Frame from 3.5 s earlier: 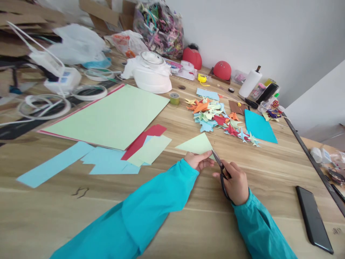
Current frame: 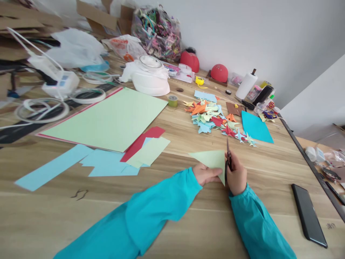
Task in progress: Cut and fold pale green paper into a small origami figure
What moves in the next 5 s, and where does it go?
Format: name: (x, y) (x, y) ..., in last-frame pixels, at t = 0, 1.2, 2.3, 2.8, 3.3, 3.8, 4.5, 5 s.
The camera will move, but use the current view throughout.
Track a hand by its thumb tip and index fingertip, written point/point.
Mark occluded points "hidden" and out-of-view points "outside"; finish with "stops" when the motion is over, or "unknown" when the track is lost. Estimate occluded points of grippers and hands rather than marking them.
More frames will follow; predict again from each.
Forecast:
small pale green folded paper: (212, 160) (200, 144) (208, 151) (207, 150) (210, 153) (212, 159) (211, 164) (209, 152)
black-handled scissors: (228, 159) (229, 163) (253, 169) stops
left hand: (224, 172)/(226, 163) (211, 152)/(208, 151) (217, 159)/(212, 169) (219, 165)/(205, 158) (220, 169)/(208, 163) (214, 156)/(207, 160) (210, 155)/(212, 146) (206, 150)/(206, 147)
right hand: (225, 165)/(228, 151) (229, 167)/(229, 156) (216, 162)/(212, 161) (212, 167)/(208, 162) (216, 166)/(216, 161) (217, 162)/(217, 164) (225, 154)/(225, 152) (219, 162)/(211, 155)

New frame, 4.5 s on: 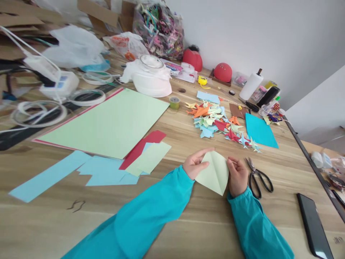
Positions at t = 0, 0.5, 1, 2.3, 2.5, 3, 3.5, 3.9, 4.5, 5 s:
small pale green folded paper: (213, 172) (212, 159) (211, 163) (210, 160) (209, 163) stops
left hand: (213, 164)/(215, 152) (208, 157)/(209, 152) (209, 157)/(209, 154) (201, 161)/(202, 159) (210, 180)/(215, 170) (213, 189)/(214, 169) stops
right hand: (228, 161)/(228, 158) (222, 170)/(214, 162) (225, 170)/(214, 165) unknown

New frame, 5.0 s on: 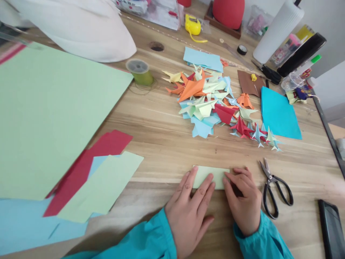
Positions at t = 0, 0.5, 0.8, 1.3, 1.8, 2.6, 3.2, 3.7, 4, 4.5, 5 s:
small pale green folded paper: (211, 177) (211, 177) (211, 177) (212, 176) (213, 176) (215, 174) (213, 172) (215, 170) (219, 174) (216, 175) (216, 177)
right hand: (226, 181)/(223, 175) (227, 180)/(222, 176) (224, 183)/(223, 175) (221, 186)/(223, 176) (222, 183)/(226, 176) (220, 181)/(226, 176) (238, 190)/(236, 181) (217, 183)/(212, 179) (220, 185)/(213, 182) (229, 183)/(221, 179) (224, 188)/(219, 185)

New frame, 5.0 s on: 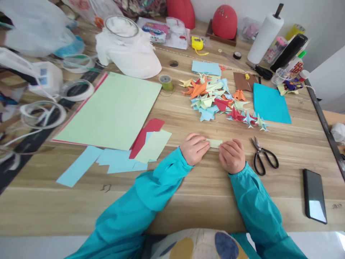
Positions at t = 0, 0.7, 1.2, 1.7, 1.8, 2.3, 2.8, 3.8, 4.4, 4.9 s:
small pale green folded paper: (215, 144) (215, 144) (214, 142) (215, 145) (215, 144) (214, 146) (211, 141) (212, 142) (213, 144) (220, 139)
left hand: (209, 147)/(212, 148) (213, 151)/(216, 151) (203, 145)/(207, 144) (212, 149)/(215, 150) (209, 148)/(212, 148) (211, 149)/(214, 149) (200, 139)/(205, 138) (198, 139)/(202, 134) (213, 151)/(214, 152) (198, 140)/(202, 138)
right hand: (220, 151)/(217, 150) (217, 151)/(213, 151) (224, 148)/(219, 147) (219, 151)/(215, 151) (221, 150)/(219, 151) (219, 152)/(216, 151) (218, 153)/(216, 156) (221, 153)/(218, 155) (218, 153)/(212, 152) (230, 146)/(226, 145)

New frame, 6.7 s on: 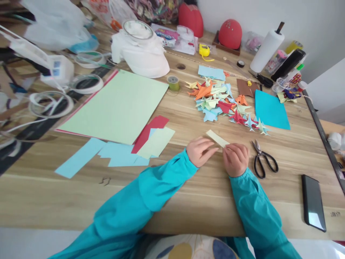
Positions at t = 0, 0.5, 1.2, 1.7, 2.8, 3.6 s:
small pale green folded paper: (218, 139) (214, 135) (219, 147) (220, 146) (217, 155) (217, 156)
left hand: (215, 149)/(216, 145) (211, 138)/(208, 138) (215, 149)/(211, 149) (214, 150)/(218, 147) (217, 150)/(217, 150) (218, 150)/(218, 151)
right hand: (225, 151)/(223, 152) (224, 151)/(225, 152) (225, 149)/(229, 140) (225, 148)/(224, 146) (219, 150)/(220, 150) (219, 150)/(220, 151)

